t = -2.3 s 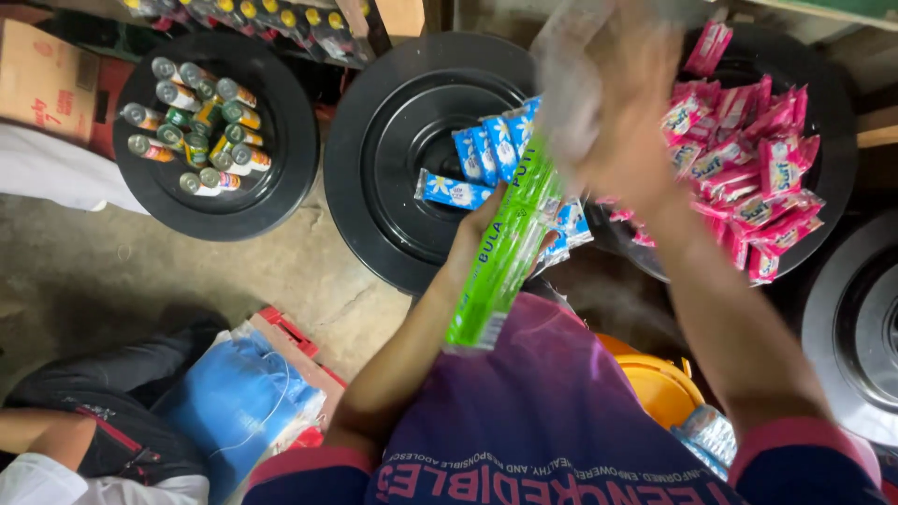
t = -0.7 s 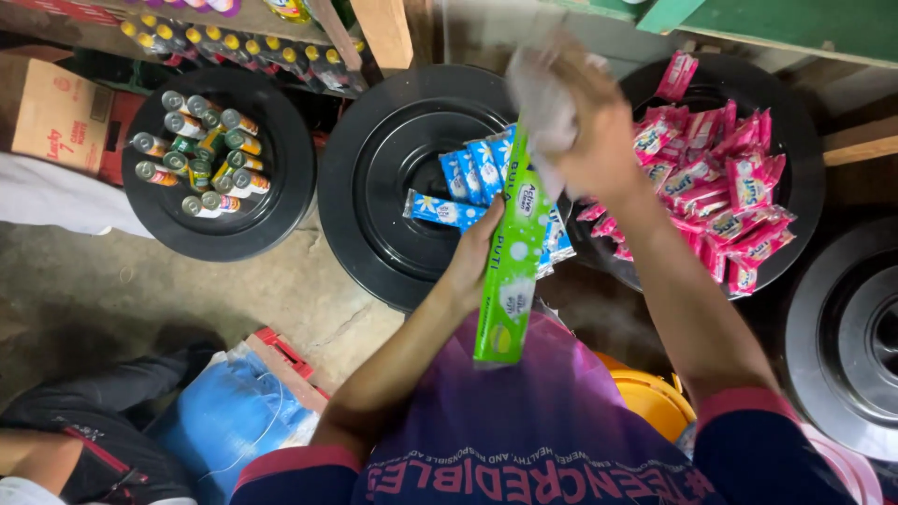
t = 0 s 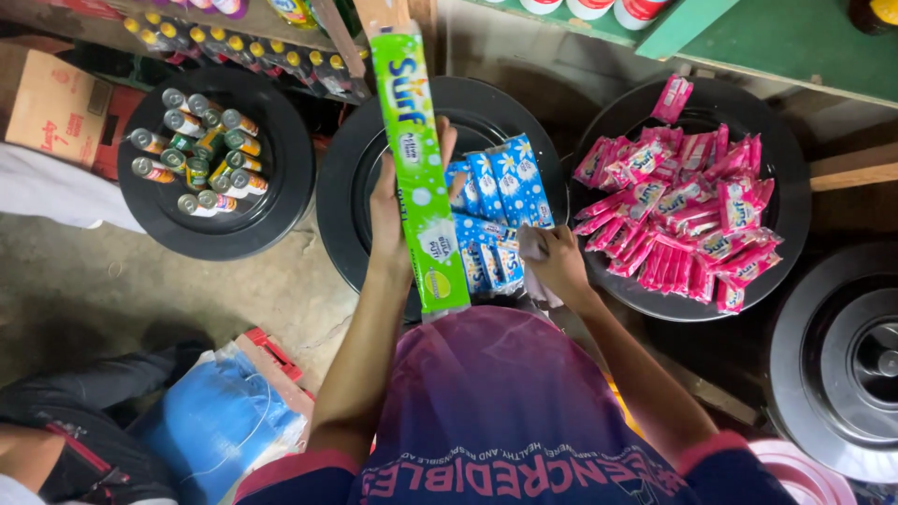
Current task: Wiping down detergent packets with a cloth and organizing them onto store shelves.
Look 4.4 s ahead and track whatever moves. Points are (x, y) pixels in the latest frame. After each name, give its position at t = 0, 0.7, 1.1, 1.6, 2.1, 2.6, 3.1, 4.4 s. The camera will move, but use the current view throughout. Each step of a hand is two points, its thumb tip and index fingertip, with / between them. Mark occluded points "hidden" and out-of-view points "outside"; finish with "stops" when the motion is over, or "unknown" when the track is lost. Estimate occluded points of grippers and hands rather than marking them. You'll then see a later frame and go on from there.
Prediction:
green Surf detergent packet: (420, 171) (480, 218) (496, 237) (526, 147) (549, 29) outside outside hidden
gray wiping cloth: (537, 264) (512, 254) stops
left hand: (386, 151)/(421, 119) (456, 189)/(498, 190) (469, 186)/(513, 203) (478, 112)/(508, 89) outside outside outside outside
right hand: (525, 260)/(535, 228) (603, 113)/(546, 106) (597, 163)/(578, 141) (577, 278)/(581, 237) (549, 117)/(589, 22) outside outside outside

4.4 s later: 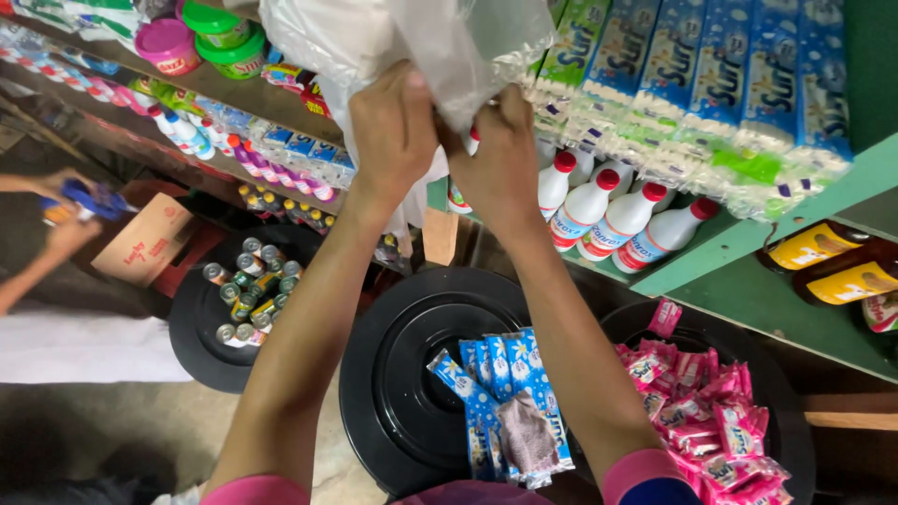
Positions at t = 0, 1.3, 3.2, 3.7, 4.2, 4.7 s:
gray wiping cloth: (526, 433) (526, 433) (526, 433) (543, 416) (672, 441) (525, 476)
blue Surf detergent packet: (480, 403) (480, 403) (480, 403) (502, 398) (534, 392) (556, 372)
bunch of translucent plastic bags: (421, 49) (339, 46) (456, 232) stops
left hand: (419, 86)/(435, 85) (349, 74)/(338, 31) (452, 348)/(461, 330) (500, 406)/(520, 389) (522, 399)/(528, 385) (533, 368)/(550, 371)
right hand: (449, 136)/(459, 111) (415, 164)/(418, 132) (555, 258)/(573, 231) (534, 430)/(549, 416) (688, 448)/(695, 442) outside/(508, 472)

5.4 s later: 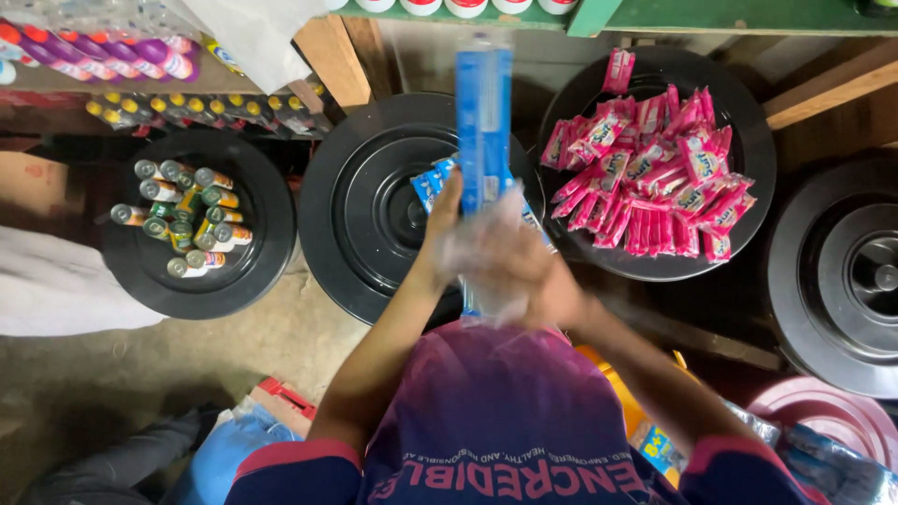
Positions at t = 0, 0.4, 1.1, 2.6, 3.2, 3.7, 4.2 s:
gray wiping cloth: (484, 255) (529, 86) (537, 109) (635, 119) (540, 202) (546, 216) (549, 248)
blue Surf detergent packet: (485, 175) (505, 234) (487, 228) (465, 81) outside outside outside
bunch of translucent plastic bags: (260, 31) (260, 31) (260, 31) (260, 31) (260, 31) outside outside
left hand: (456, 182)/(478, 167) (490, 193)/(536, 179) (475, 176)/(504, 183) (395, 129)/(458, 73) outside outside outside
right hand: (492, 307)/(475, 267) (523, 97)/(543, 66) (509, 187)/(533, 121) (607, 130)/(620, 102) (535, 241)/(547, 226) (539, 247)/(549, 209) (551, 273)/(550, 264)

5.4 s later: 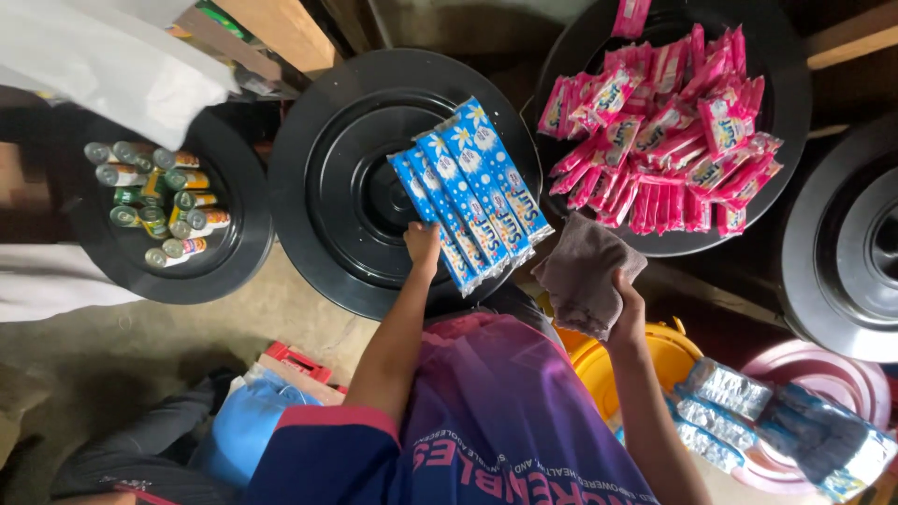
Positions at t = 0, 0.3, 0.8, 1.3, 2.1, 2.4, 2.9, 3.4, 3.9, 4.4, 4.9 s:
gray wiping cloth: (586, 274) (551, 252) (438, 296) (428, 378) (533, 115) (411, 328) (463, 185) (458, 249) (574, 87) (485, 151) (452, 246)
blue Surf detergent packet: (435, 224) (396, 231) (450, 218) (431, 257) (482, 325) (439, 282) (464, 236) (472, 262) (499, 297) (478, 266) (470, 269)
left hand: (436, 223)/(427, 230) (391, 219)/(387, 223) (443, 237)/(446, 216) (423, 206)/(457, 199) (471, 253)/(499, 222) (451, 209)/(446, 209) (446, 210)/(468, 191) (443, 205)/(487, 182) (499, 248)/(513, 217) (468, 202)/(493, 189) (434, 215)/(486, 214)
right hand: (623, 271)/(599, 262) (569, 245)/(563, 244) (448, 331)/(412, 303) (462, 452)/(415, 380) (508, 120)/(527, 116) (429, 397)/(407, 319) (447, 259)/(444, 183) (453, 309)/(428, 253) (622, 76)/(575, 60) (465, 216)/(501, 134) (447, 314)/(446, 242)

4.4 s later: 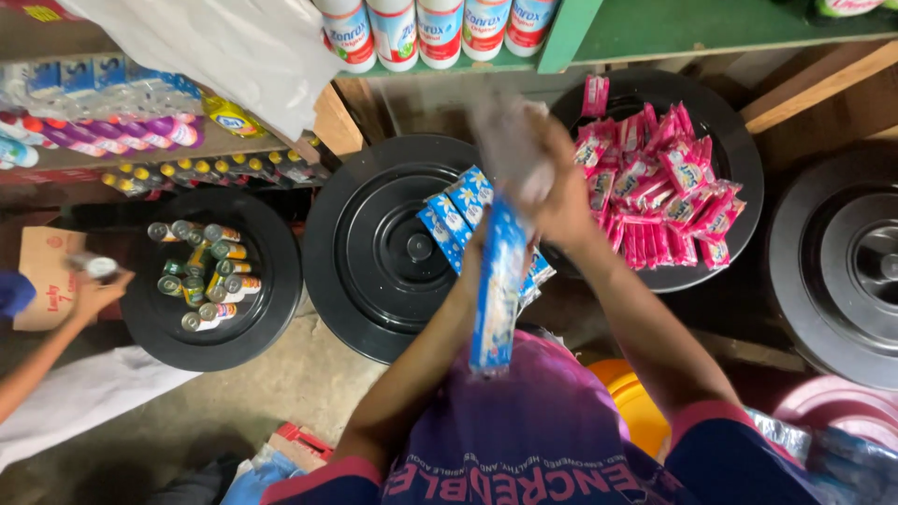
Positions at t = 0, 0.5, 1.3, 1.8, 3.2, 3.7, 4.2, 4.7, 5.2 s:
gray wiping cloth: (511, 143) (491, 201) (591, 113) (568, 200) hidden hidden hidden (562, 219) (574, 257)
blue Surf detergent packet: (505, 252) (502, 236) (542, 229) outside outside outside hidden hidden hidden
bunch of translucent plastic bags: (239, 53) (239, 53) (239, 53) (239, 53) outside outside outside (307, 62) (307, 62)
left hand: (492, 216)/(512, 207) (466, 218)/(509, 215) (526, 282)/(519, 280) outside outside outside outside (564, 215)/(534, 204) (564, 244)/(558, 205)
right hand: (497, 192)/(521, 132) (489, 253)/(485, 203) (570, 126)/(582, 106) (581, 196)/(583, 187) unknown

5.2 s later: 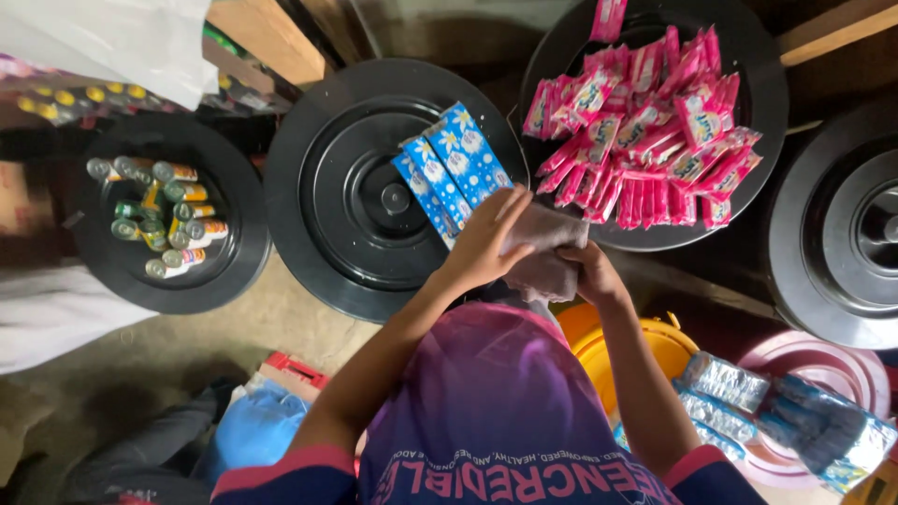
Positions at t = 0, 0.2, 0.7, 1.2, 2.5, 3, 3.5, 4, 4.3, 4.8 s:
gray wiping cloth: (544, 250) (556, 267) (563, 262) (556, 271) (481, 197) (412, 312) (561, 74) (584, 101) (465, 203) (449, 196)
blue Surf detergent packet: (446, 194) (446, 194) (454, 202) (441, 223) (497, 192) (447, 151) (512, 250) (487, 232) (466, 208) (466, 205)
left hand: (531, 241)/(527, 195) (543, 245)/(535, 258) (475, 218)/(450, 219) (462, 224)/(447, 223) (449, 206)/(475, 160) (392, 163)/(412, 115) (478, 271)/(511, 202) (464, 245)/(508, 212) (427, 199)/(445, 196) (445, 221)/(449, 178)
right hand: (562, 250)/(557, 238) (574, 258)/(568, 245) (580, 255)/(574, 250) (566, 260)/(560, 254) (447, 258)/(446, 197) (400, 368)/(383, 310) (557, 114)/(576, 52) (556, 90)/(569, 80) (439, 270)/(452, 206) (433, 260)/(431, 206)

